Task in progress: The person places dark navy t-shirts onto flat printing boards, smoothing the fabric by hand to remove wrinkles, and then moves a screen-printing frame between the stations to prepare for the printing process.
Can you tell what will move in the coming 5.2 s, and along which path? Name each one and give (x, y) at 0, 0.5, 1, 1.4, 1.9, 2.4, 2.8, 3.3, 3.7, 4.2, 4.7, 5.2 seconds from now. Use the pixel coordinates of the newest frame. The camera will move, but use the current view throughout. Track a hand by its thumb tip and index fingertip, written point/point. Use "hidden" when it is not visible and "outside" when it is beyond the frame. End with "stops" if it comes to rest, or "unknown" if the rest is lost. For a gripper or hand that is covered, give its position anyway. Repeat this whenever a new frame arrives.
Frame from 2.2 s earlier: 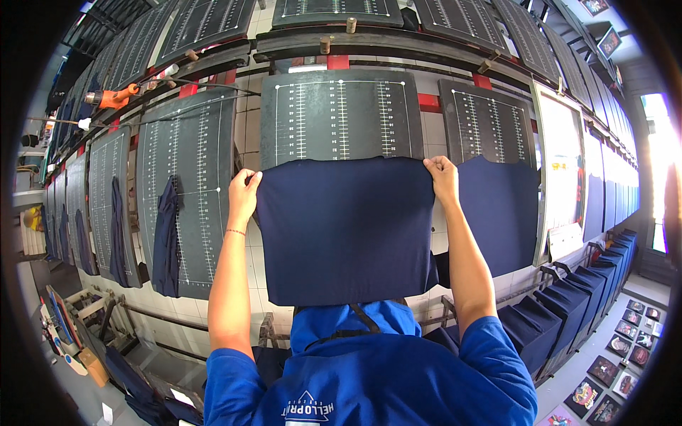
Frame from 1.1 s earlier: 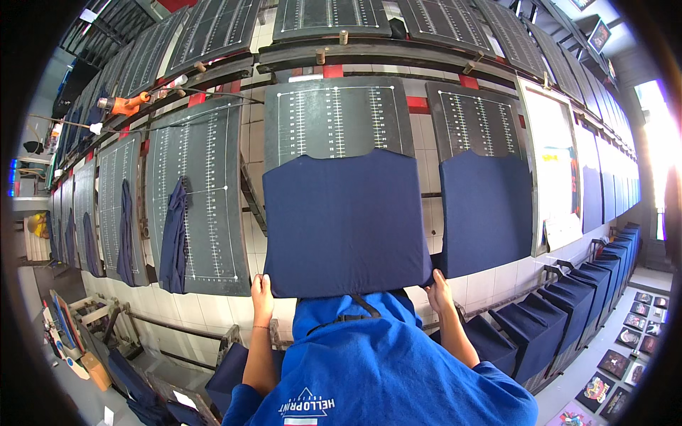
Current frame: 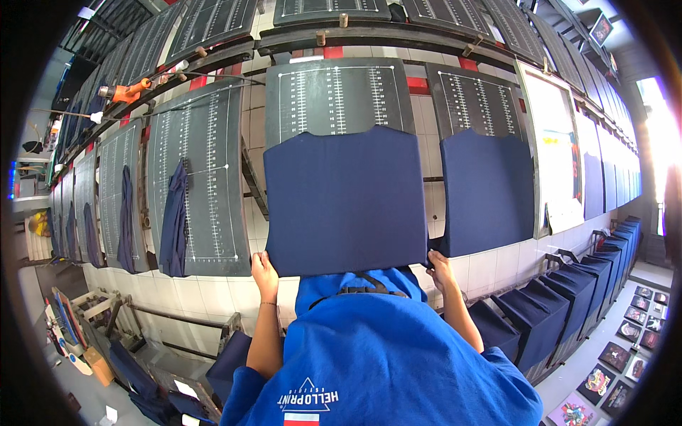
navy t-shirt: (345, 204) (346, 204) (345, 203) (343, 200) (335, 199) (341, 198) (348, 196) (352, 195) (347, 195) (315, 209) stops
left hand: (263, 252)/(264, 260) (261, 252)/(262, 258) (267, 238)/(285, 241) (270, 246)/(273, 251) (258, 291)/(255, 287) (346, 265)/(328, 242) (323, 142)/(300, 124) (348, 224)/(338, 194) (340, 168)/(320, 143) (266, 281)/(268, 274) (164, 247)/(164, 251) (180, 257)/(175, 252)
right hand: (429, 253)/(424, 253) (431, 259)/(428, 264) (354, 210)/(347, 181) (345, 279)/(323, 254) (303, 223)/(295, 186) (299, 190)/(301, 154) (370, 282)/(359, 256) (386, 185)/(404, 158) (389, 221)/(412, 196) (254, 198)/(270, 171) (219, 261)/(225, 249) (193, 236)/(194, 237)

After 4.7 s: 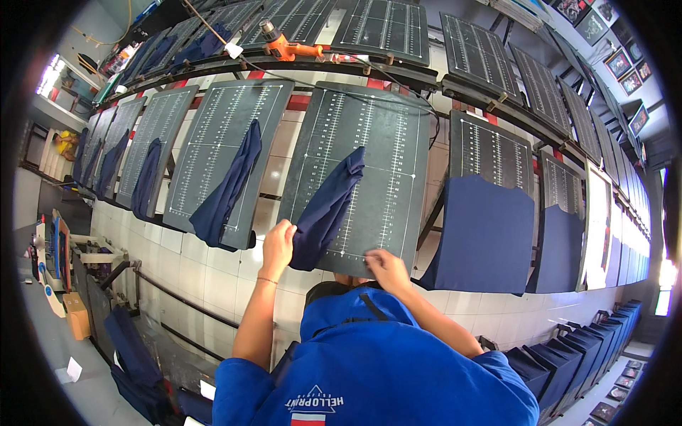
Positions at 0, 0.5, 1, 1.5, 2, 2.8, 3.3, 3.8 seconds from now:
navy t-shirt: (326, 211) (331, 208) (351, 209) (354, 214) (359, 203) (366, 102) (346, 177) (358, 200)
left hand: (296, 228)/(290, 233) (309, 246)/(303, 238) (292, 132)/(298, 144) (309, 227)/(316, 229) (345, 250)/(336, 219) (194, 1)/outside (241, 240)/(236, 234) (277, 263)/(270, 262)
right hand: (368, 262)/(371, 253) (339, 228)/(338, 230) (414, 181)/(413, 181) (385, 232)/(373, 225) (355, 219)/(350, 220) (544, 56)/(543, 59) (444, 262)/(455, 244) (404, 288)/(412, 288)

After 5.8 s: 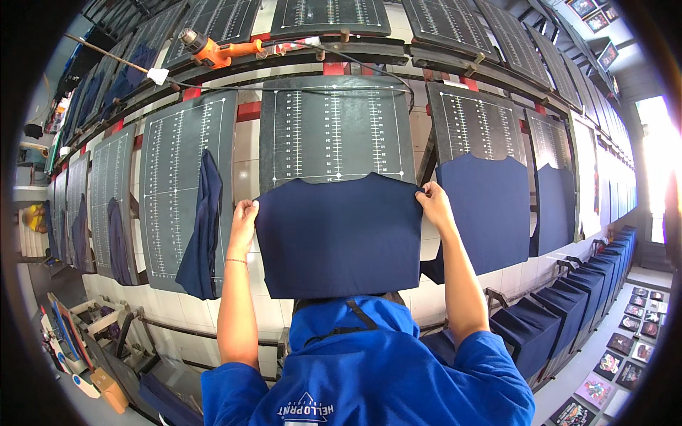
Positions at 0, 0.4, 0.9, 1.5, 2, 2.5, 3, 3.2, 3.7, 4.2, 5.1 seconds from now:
navy t-shirt: (341, 236) (337, 233) (338, 227) stops
left hand: (253, 204)/(255, 206) (251, 184)/(251, 189) (254, 172)/(253, 178) (257, 175)/(249, 170) (256, 231)/(264, 230) (258, 268)/(256, 271) (257, 268)/(259, 278) (256, 271)/(261, 277) (257, 285)/(267, 295) (284, 326)/(292, 330) (316, 264)/(299, 238)
right hand: (413, 192)/(419, 195) (414, 175)/(415, 177) (415, 163)/(417, 167) (414, 161)/(421, 159) (429, 213)/(416, 208) (426, 271)/(418, 270) (427, 270)/(420, 267) (412, 269)/(425, 254) (327, 303)/(312, 274) (311, 310)/(294, 280) (364, 164)/(388, 137)

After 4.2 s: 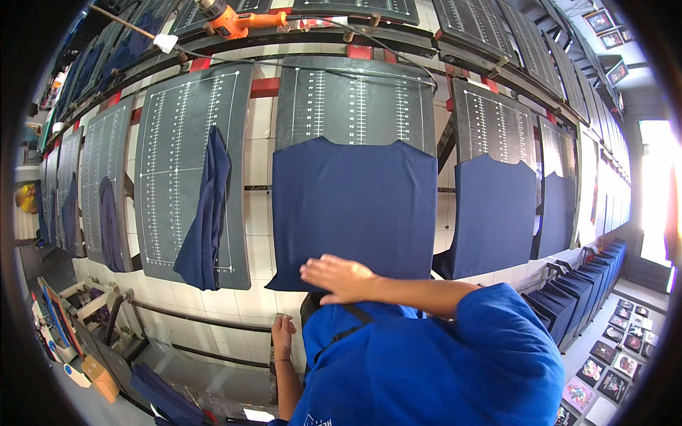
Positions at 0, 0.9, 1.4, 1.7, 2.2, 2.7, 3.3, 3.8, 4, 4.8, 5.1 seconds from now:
navy t-shirt: (207, 211) (207, 211) (207, 211) (207, 211) (207, 211) (207, 211) (217, 215) (189, 221) (214, 210) (166, 200) (118, 190)
left hand: (284, 315)/(292, 319) (330, 255)/(315, 226) (401, 227)/(393, 195) (367, 234)/(358, 200) (395, 279)/(398, 250) (295, 261)/(282, 234) (198, 254)/(192, 253) (105, 192)/(115, 191) (148, 192)/(168, 189) (175, 271)/(177, 249) (74, 216)/(70, 203)
right hand: (321, 302)/(306, 270) (390, 155)/(417, 130) (406, 166)/(417, 135) (403, 252)/(419, 225) (411, 208)/(433, 187) (302, 210)/(333, 182) (215, 282)/(232, 266) (212, 209)/(214, 210) (236, 197)/(237, 199) (136, 233)/(132, 233) (49, 266)/(57, 266)

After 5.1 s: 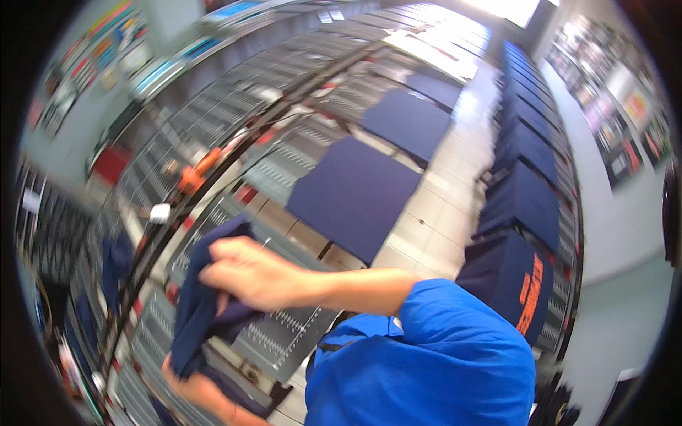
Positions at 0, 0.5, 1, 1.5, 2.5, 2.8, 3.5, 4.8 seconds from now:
navy t-shirt: (211, 296) (225, 279) (166, 277) (166, 240) (271, 287) (287, 294) (299, 310) (290, 307)
left hand: (182, 363)/(170, 354) (181, 339)/(144, 315) (124, 335)/(109, 333) (92, 365)/(89, 363) (287, 381)/(297, 381) (293, 381)/(300, 373) (302, 394)/(304, 396) (204, 315)/(207, 324)
right hand: (201, 276)/(206, 288) (225, 177)/(238, 209) (118, 152)/(119, 164) (232, 99)/(215, 112) (352, 260)/(356, 263) (370, 272)/(374, 273) (375, 280)/(372, 275) (275, 222)/(279, 223)

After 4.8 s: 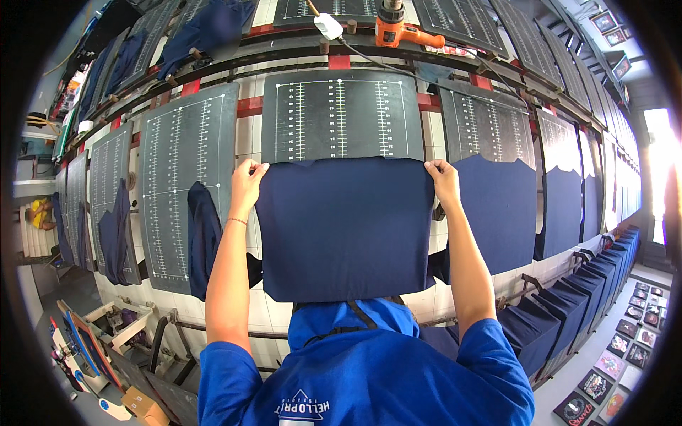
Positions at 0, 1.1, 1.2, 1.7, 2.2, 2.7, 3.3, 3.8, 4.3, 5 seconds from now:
left hand: (266, 164)/(258, 174) (263, 255)/(276, 256) (261, 264)/(272, 266) (257, 264)/(267, 266) (263, 265)/(270, 271) (270, 269)/(276, 273) (275, 331)/(282, 335) (275, 308)/(261, 301) (310, 184)/(285, 163) (334, 211)/(317, 181)
right hand: (427, 163)/(427, 167) (435, 245)/(415, 253) (429, 264)/(415, 265) (434, 267)/(424, 264) (369, 260)/(374, 230) (339, 239)/(337, 205) (300, 189)/(318, 152) (294, 324)/(272, 298) (360, 275)/(359, 244) (390, 259)/(412, 232)

